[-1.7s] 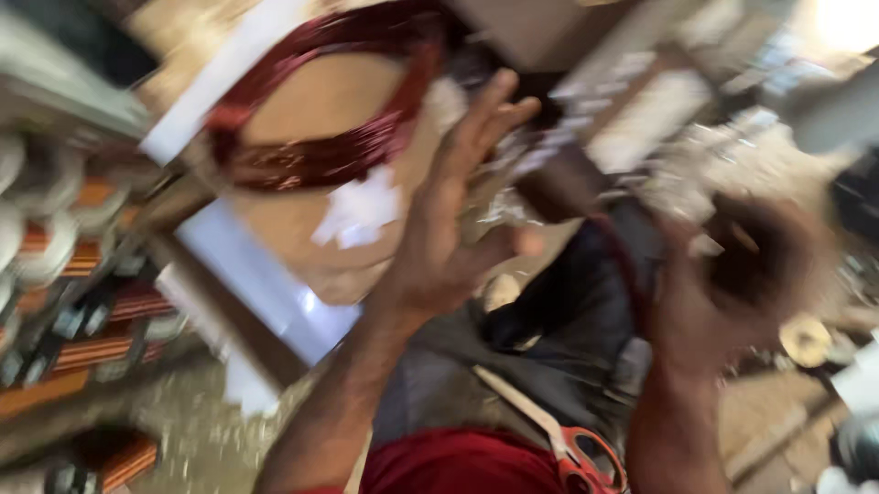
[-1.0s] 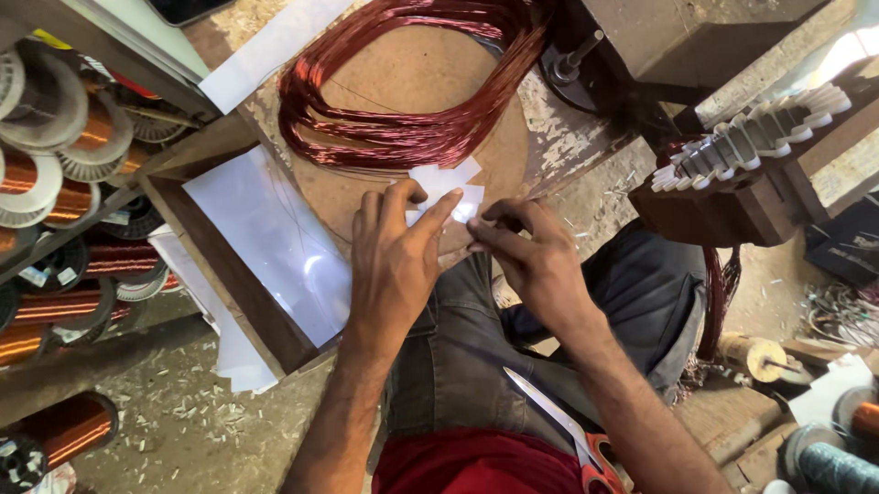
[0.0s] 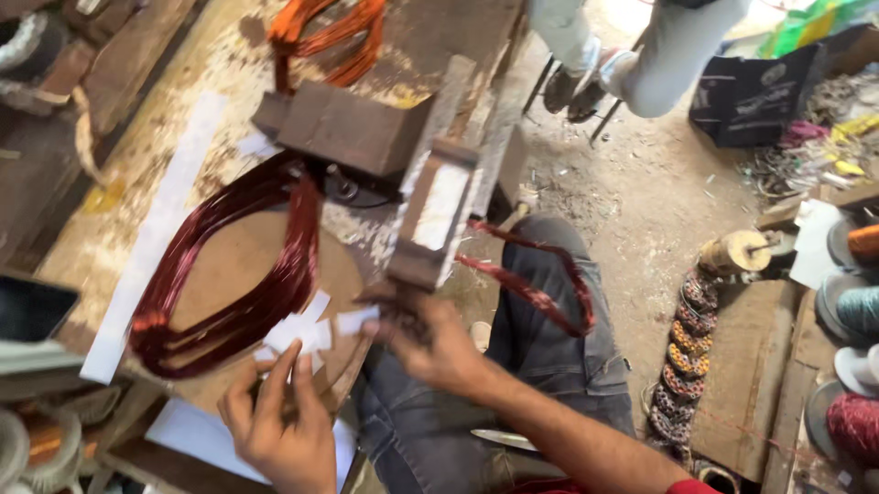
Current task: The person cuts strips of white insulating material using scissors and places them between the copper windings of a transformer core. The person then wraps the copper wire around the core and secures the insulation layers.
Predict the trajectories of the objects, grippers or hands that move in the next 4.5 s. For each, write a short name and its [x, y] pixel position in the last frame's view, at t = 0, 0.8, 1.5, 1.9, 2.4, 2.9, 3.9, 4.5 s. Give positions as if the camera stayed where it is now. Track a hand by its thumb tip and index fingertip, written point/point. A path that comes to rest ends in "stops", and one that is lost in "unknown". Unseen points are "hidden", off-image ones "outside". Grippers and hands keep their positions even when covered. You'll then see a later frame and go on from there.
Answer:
small white insulation paper strip: [357, 320] [415, 377] [451, 368] [471, 259] hidden hidden hidden hidden
small dark red copper wire coil: [536, 279] [536, 279] [536, 279] [536, 279] [536, 279] [536, 279] [526, 271] [471, 326]
left hand: [311, 362]/[292, 345] [405, 378]/[397, 369] [428, 370]/[421, 359] [453, 301]/[362, 236] [447, 300]/[327, 252] [454, 314]/[372, 274] [522, 350]/[481, 316] [544, 347]/[549, 362]
right hand: [371, 329]/[362, 304] [434, 376]/[425, 365] [475, 371]/[469, 355] [489, 262]/[492, 245] [489, 282]/[465, 255] [512, 338]/[508, 261] [560, 248]/[542, 220] [518, 287]/[512, 277]

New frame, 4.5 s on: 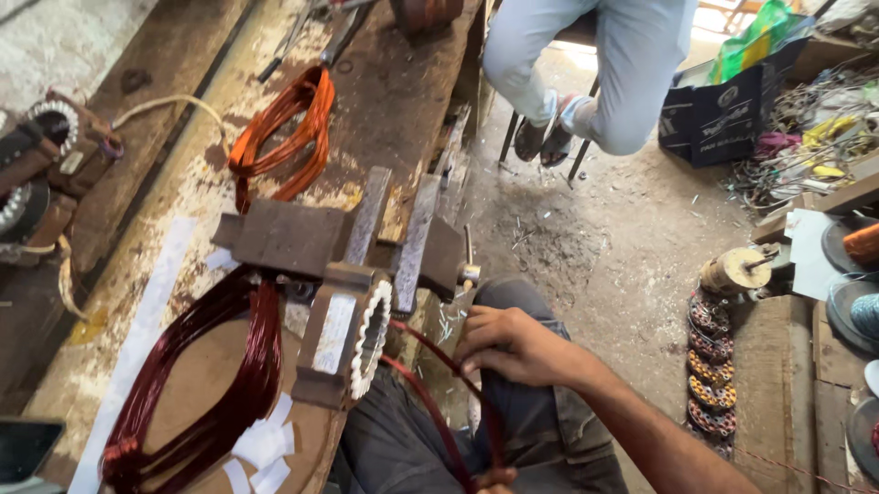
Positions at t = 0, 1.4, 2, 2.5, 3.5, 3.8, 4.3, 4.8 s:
small dark red copper wire coil: [446, 405] [428, 366] [462, 387] [477, 365] [446, 337] [462, 332] [395, 343] [318, 319]
left hand: [523, 418]/[534, 432] [500, 407]/[501, 392] [444, 456]/[432, 422] [394, 337]/[302, 347] [377, 388]/[307, 341] [318, 342]/[340, 333] [297, 339]/[301, 334] [304, 349]/[308, 328]
right hand: [467, 370]/[462, 360] [492, 342]/[506, 331] [594, 324]/[603, 299] [513, 440]/[513, 420] [424, 385]/[400, 332] [444, 401]/[386, 348] [453, 382]/[444, 370] [433, 386]/[408, 361]

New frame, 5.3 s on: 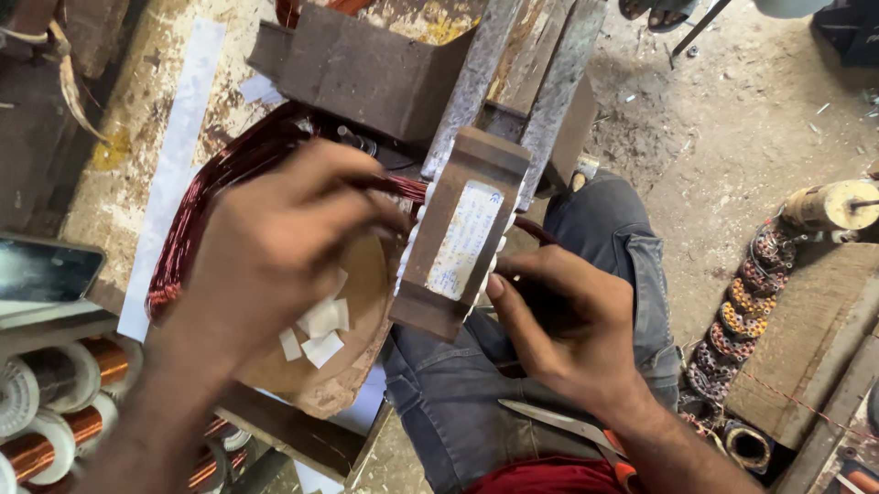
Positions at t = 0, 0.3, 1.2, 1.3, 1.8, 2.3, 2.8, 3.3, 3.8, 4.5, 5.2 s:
small dark red copper wire coil: [409, 199] [403, 207] [391, 242] [509, 235] [496, 269] [505, 260] [503, 274] [505, 283] [509, 289] [502, 281] [507, 279]
left hand: [360, 219]/[386, 204] [359, 238]/[378, 227] [364, 267]/[384, 244] [365, 253]/[386, 232] [416, 212]/[426, 180] [428, 242]/[441, 223] [422, 229]/[429, 210] [400, 201]/[422, 167] [406, 189]/[420, 156] [373, 212]/[417, 185] [376, 215]/[421, 195]
right hand: [497, 289]/[500, 274] [505, 297]/[506, 279] [496, 256]/[536, 214] [506, 243]/[538, 204] [503, 238]/[504, 208] [520, 243]/[521, 209] [515, 238]/[517, 202] [515, 230]/[514, 206] [520, 233]/[518, 201] [486, 224]/[515, 183] [480, 225]/[539, 176]

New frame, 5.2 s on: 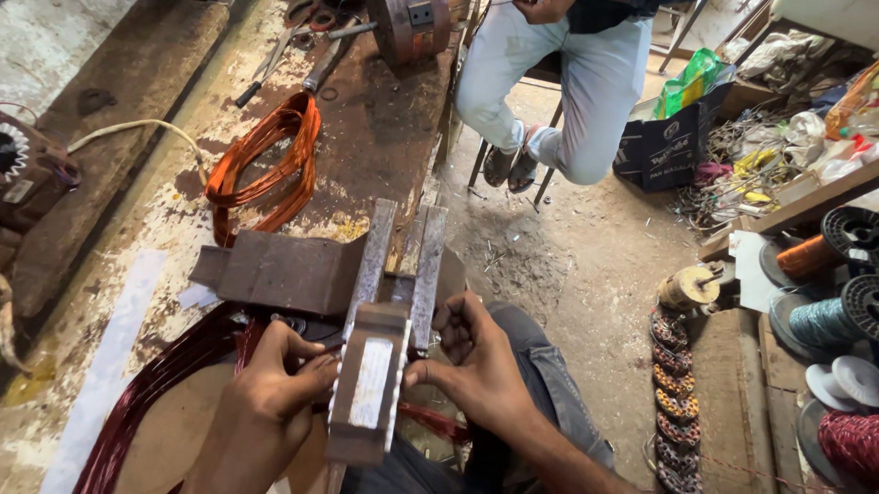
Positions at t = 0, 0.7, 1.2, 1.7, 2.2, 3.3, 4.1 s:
small dark red copper wire coil: [429, 414] [438, 395] [437, 393] [443, 394] [441, 394] [459, 392] [440, 397]
left hand: [309, 387]/[346, 359] [330, 372]/[333, 340] [326, 391]/[333, 363] [369, 433]/[344, 396] [399, 399]/[378, 381] [393, 394]/[334, 397] [374, 414]/[375, 399]
right hand: [399, 374]/[437, 324] [460, 440]/[465, 438] [481, 440]/[482, 438] [472, 446]/[478, 441] [470, 444]/[475, 441] [546, 386]/[504, 275] [483, 460]/[497, 436]

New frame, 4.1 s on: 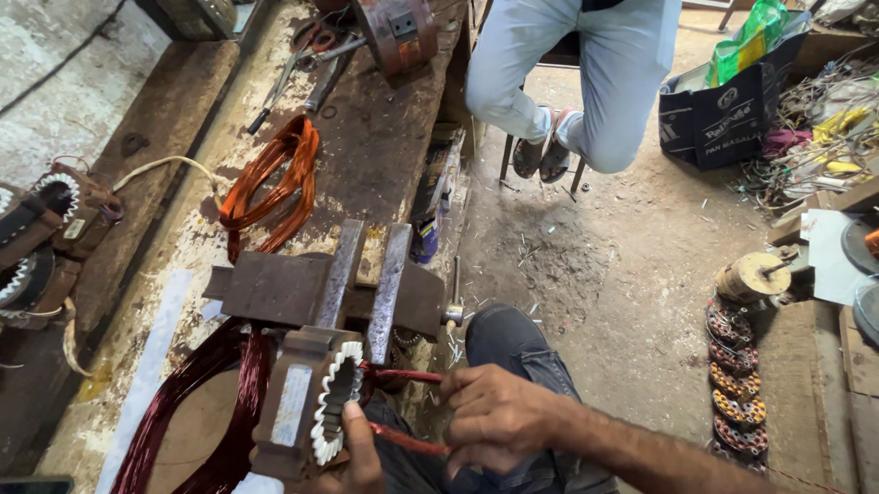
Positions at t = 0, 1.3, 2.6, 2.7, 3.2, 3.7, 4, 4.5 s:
small dark red copper wire coil: [409, 409] [375, 377] [372, 394] [374, 394] [372, 396] [366, 391] [368, 386] [361, 389]
left hand: [353, 422]/[347, 409] [286, 417]/[302, 398] [283, 418]/[288, 401] [286, 414]/[290, 400] [276, 418]/[287, 400] [293, 420]/[317, 391] [292, 407]/[313, 385] [297, 402]/[317, 377]
right hand: [446, 473]/[461, 450] [360, 403]/[364, 368] [375, 426]/[366, 409] [374, 428]/[366, 411] [372, 439]/[371, 417] [356, 437]/[359, 419] [360, 429]/[369, 415] [360, 418]/[370, 414]

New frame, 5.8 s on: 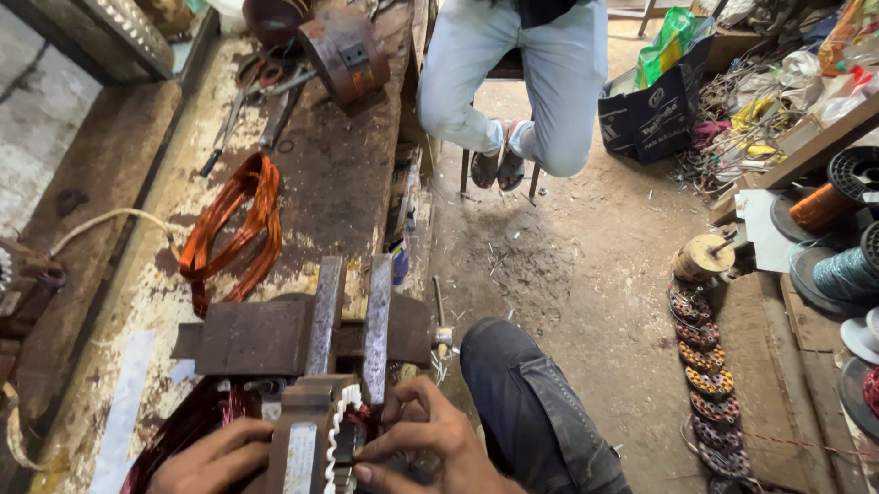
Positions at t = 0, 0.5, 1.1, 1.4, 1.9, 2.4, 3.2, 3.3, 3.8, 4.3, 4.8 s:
left hand: [259, 470]/[273, 449] [264, 461]/[283, 427] [261, 476]/[277, 442] [267, 472]/[283, 434] [265, 473]/[283, 430] [269, 475]/[285, 429] [280, 472]/[290, 427] [282, 470]/[291, 428] [280, 467]/[295, 431] [289, 466]/[295, 424] [288, 459]/[302, 424]
right hand: [365, 472]/[368, 459] [364, 468]/[368, 459] [365, 475]/[365, 462] [365, 474]/[366, 461] [364, 477]/[366, 460] [399, 446]/[390, 425] [485, 156]/[487, 146] [479, 179]/[480, 169] [461, 311]/[455, 314] [403, 375]/[406, 371] [400, 383]/[401, 377]

